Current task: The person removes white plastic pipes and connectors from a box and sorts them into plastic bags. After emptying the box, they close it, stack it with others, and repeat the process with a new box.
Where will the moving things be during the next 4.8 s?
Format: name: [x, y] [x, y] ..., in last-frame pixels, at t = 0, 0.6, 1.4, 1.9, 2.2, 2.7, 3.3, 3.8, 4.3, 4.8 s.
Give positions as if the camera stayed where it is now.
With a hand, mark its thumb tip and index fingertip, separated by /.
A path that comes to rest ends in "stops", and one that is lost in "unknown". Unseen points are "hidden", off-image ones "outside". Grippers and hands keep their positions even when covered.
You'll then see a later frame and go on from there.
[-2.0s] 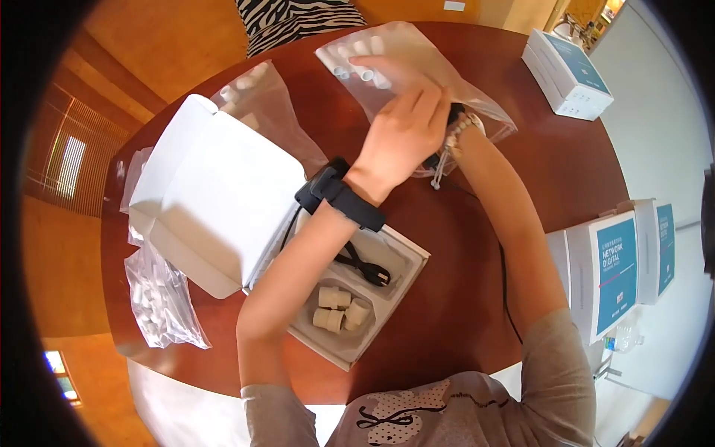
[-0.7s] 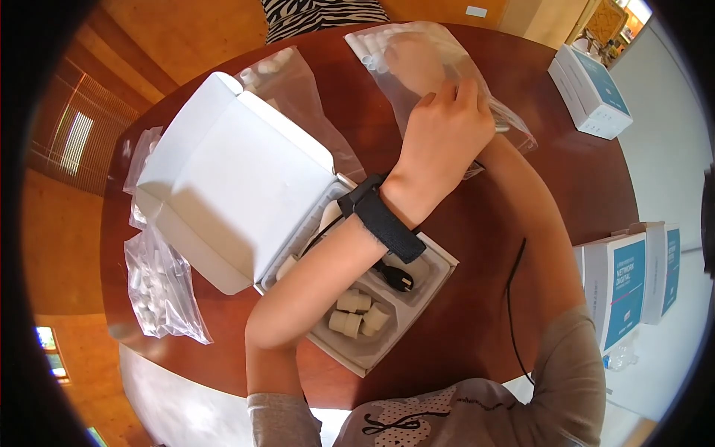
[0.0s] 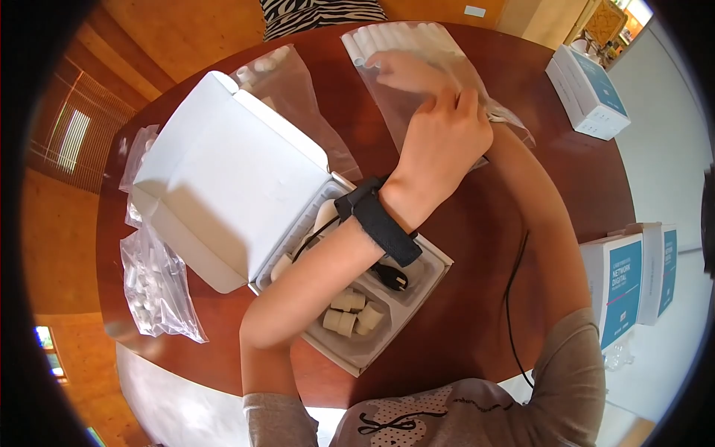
white and teal cardboard box: [306, 237] [306, 237] [299, 238] [372, 213] [398, 204] [424, 183] [423, 195] [423, 195] [435, 190] [462, 202]
clear bag of white pipes: [427, 84] [504, 100] stops
clear labelled bag of white couplers: [293, 98] [293, 98] [293, 98] [293, 98] [293, 98] [293, 98] [293, 98] [275, 140] [274, 133] [275, 119]
bunch of white pipe couplers: [351, 314] [351, 314] [346, 319] [383, 285] hidden hidden hidden hidden [424, 254] [454, 234]
left hand: [450, 124]/[461, 109] [289, 300]/[284, 279] [195, 323]/[178, 312] [310, 261]/[281, 226] [356, 251]/[313, 189] [429, 323]/[460, 287] [502, 388]/[546, 360] [295, 213]/[291, 189] [270, 216]/[256, 163] [230, 164]/[229, 161]
right hand: [379, 75]/[369, 71] [407, 235]/[410, 225] [355, 336]/[330, 306] [383, 300]/[379, 268] [376, 293]/[381, 263] [379, 278]/[386, 244] [386, 273]/[394, 247] [387, 276]/[397, 245] [418, 274]/[420, 238] [404, 269]/[402, 222]

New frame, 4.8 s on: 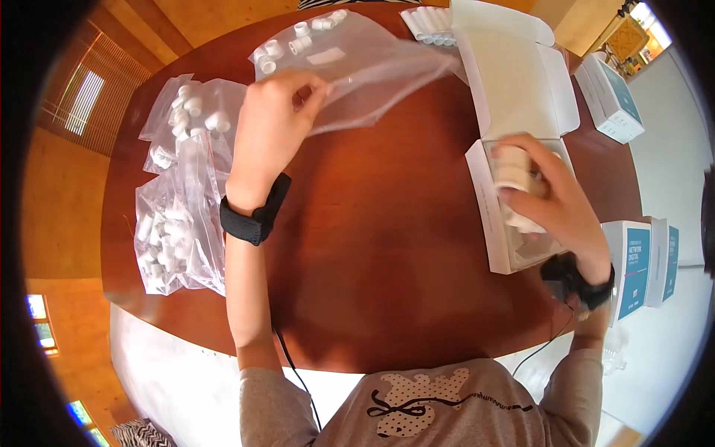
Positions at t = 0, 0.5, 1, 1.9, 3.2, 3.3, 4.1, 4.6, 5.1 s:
clear labelled bag of white couplers: [346, 69] [345, 48] [316, 70] [337, 90] stops
clear bag of white elbow fittings: [192, 121] [192, 121] [192, 121] [192, 121] [192, 121] [192, 121] [192, 121] [192, 121] [202, 132]
bunch of white pipe couplers: [518, 188] [368, 83] [301, 41] [308, 40] [308, 40] [308, 40] [308, 40] [308, 40] hidden
white pipe elbow: hidden hidden hidden [509, 163] [582, 184] [564, 199] [185, 249] [343, 196] [201, 148]
white pipe tee fitting: hidden hidden hidden [517, 151] [406, 212] [371, 221] [154, 276] hidden hidden
white pipe elbow: [482, 151] [482, 151] [482, 151] hidden [558, 131] [531, 141] [427, 153] [362, 165] [214, 127]
left hand: [321, 90]/[318, 88] [293, 58]/[291, 45] [277, 52]/[274, 37] [522, 180]/[531, 162] [436, 217]/[418, 208] [283, 199]/[272, 192] [154, 252]/[136, 255] [310, 178]/[278, 131] [175, 164]/[162, 146]
right hand: [504, 197]/[500, 159] [349, 63]/[331, 76] [290, 89]/[290, 97] [539, 163]/[535, 150] [582, 144]/[558, 133] [566, 149]/[537, 150] [165, 238]/[167, 246] [357, 132]/[332, 169] [208, 137]/[198, 139]

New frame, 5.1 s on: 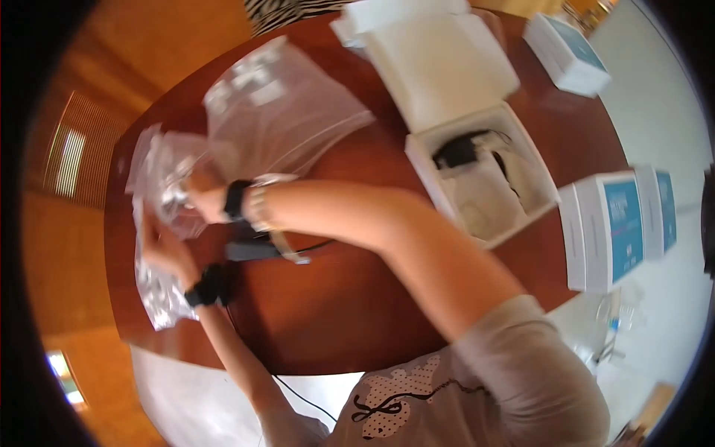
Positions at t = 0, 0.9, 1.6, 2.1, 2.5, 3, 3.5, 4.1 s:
white and teal cardboard box: [464, 132] [464, 132] [465, 151] [459, 193] [455, 203] [461, 203] [463, 193] [552, 200]
white pipe elbow: [184, 171] [200, 189] [200, 189] [200, 189] [200, 189] hidden hidden hidden
left hand: [152, 213]/[139, 200] [394, 118]/[386, 120] [398, 98]/[409, 83] [432, 216]/[425, 157] [406, 263]/[392, 217] [406, 263]/[392, 205] [400, 253]/[400, 194] [466, 271]/[475, 236]
right hand: [179, 183]/[171, 186] [486, 54]/[499, 60] [546, 155]/[549, 100] [504, 238]/[509, 187] [506, 286]/[526, 242] [506, 287]/[528, 236] [506, 271]/[539, 216] [592, 294]/[615, 260]

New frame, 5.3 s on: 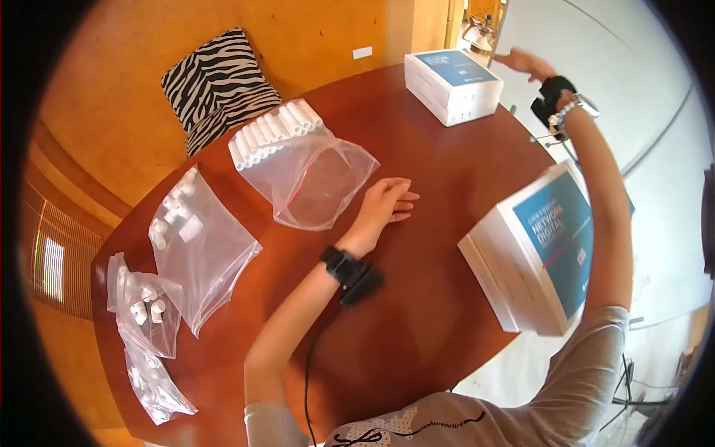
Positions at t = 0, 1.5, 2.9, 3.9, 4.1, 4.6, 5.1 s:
white and teal cardboard box: [454, 75] [282, 363] [232, 330] stops
clear bag of white pipes: [304, 165] [304, 165] [304, 165] [285, 162] [279, 159] stops
bunch of short white pipes: hidden hidden [245, 348] [310, 192] [283, 134] [266, 129] [260, 132]
left hand: [405, 182]/[409, 184] [264, 431]/[282, 405] [133, 326]/[93, 310] [286, 177]/[284, 153] [288, 179]/[286, 150] [295, 191]/[302, 156] [303, 194]/[304, 158]
right hand: [488, 55]/[507, 58] [327, 405]/[276, 408] [284, 351]/[251, 313] [308, 182]/[300, 166] [278, 140]/[273, 124] [286, 143]/[284, 134] [294, 155]/[291, 149]

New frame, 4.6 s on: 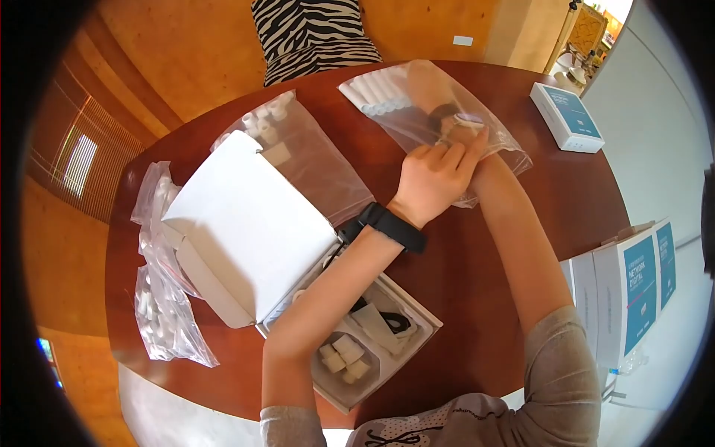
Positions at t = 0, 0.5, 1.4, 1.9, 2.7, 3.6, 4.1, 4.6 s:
clear bag of white pipes: [433, 121] [435, 120] [432, 124] [438, 141] stops
white pipe elbow: [291, 333] [291, 333] [291, 333] [291, 333] [325, 308] [309, 305] [278, 295] [174, 235]
white pipe elbow: [336, 274] [336, 274] [336, 274] [336, 274] [392, 276] [361, 313] [277, 318] [179, 244]
left hand: [454, 161]/[485, 130] [458, 166]/[485, 132] [473, 160]/[484, 139] [373, 216]/[375, 174] [327, 328]/[304, 304] [306, 328]/[288, 301] [242, 303]/[256, 300] [191, 231]/[178, 234]
right hand: [425, 103]/[420, 93] [432, 119]/[427, 111] [447, 153]/[444, 149] [448, 216]/[457, 217] [397, 278]/[382, 263] [388, 318]/[359, 299] [343, 357]/[289, 331] [386, 303]/[340, 272]

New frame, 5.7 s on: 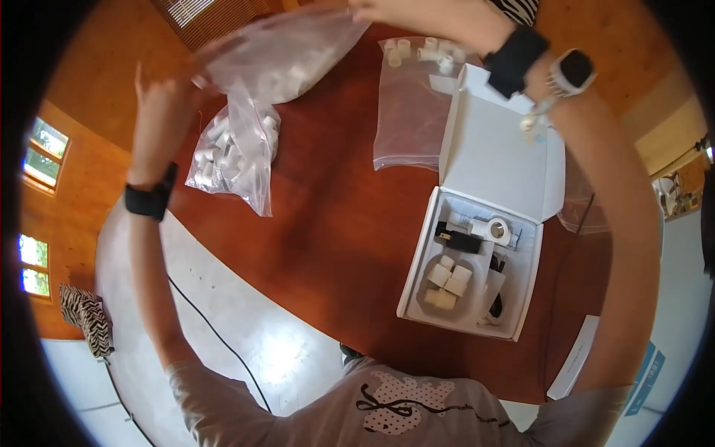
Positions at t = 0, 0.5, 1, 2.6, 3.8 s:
white and teal cardboard box: [487, 212] [487, 212] [487, 212] [487, 212] [507, 249]
clear labelled bag of white couplers: [413, 106] [413, 106] [413, 106] [413, 106] [460, 108]
clear bag full of white tee fittings: [235, 154] [235, 154] [235, 154] [211, 153] [249, 162]
clear bag of white elbow fittings: [279, 58] [290, 30] [298, 12] [339, 70] [339, 70]

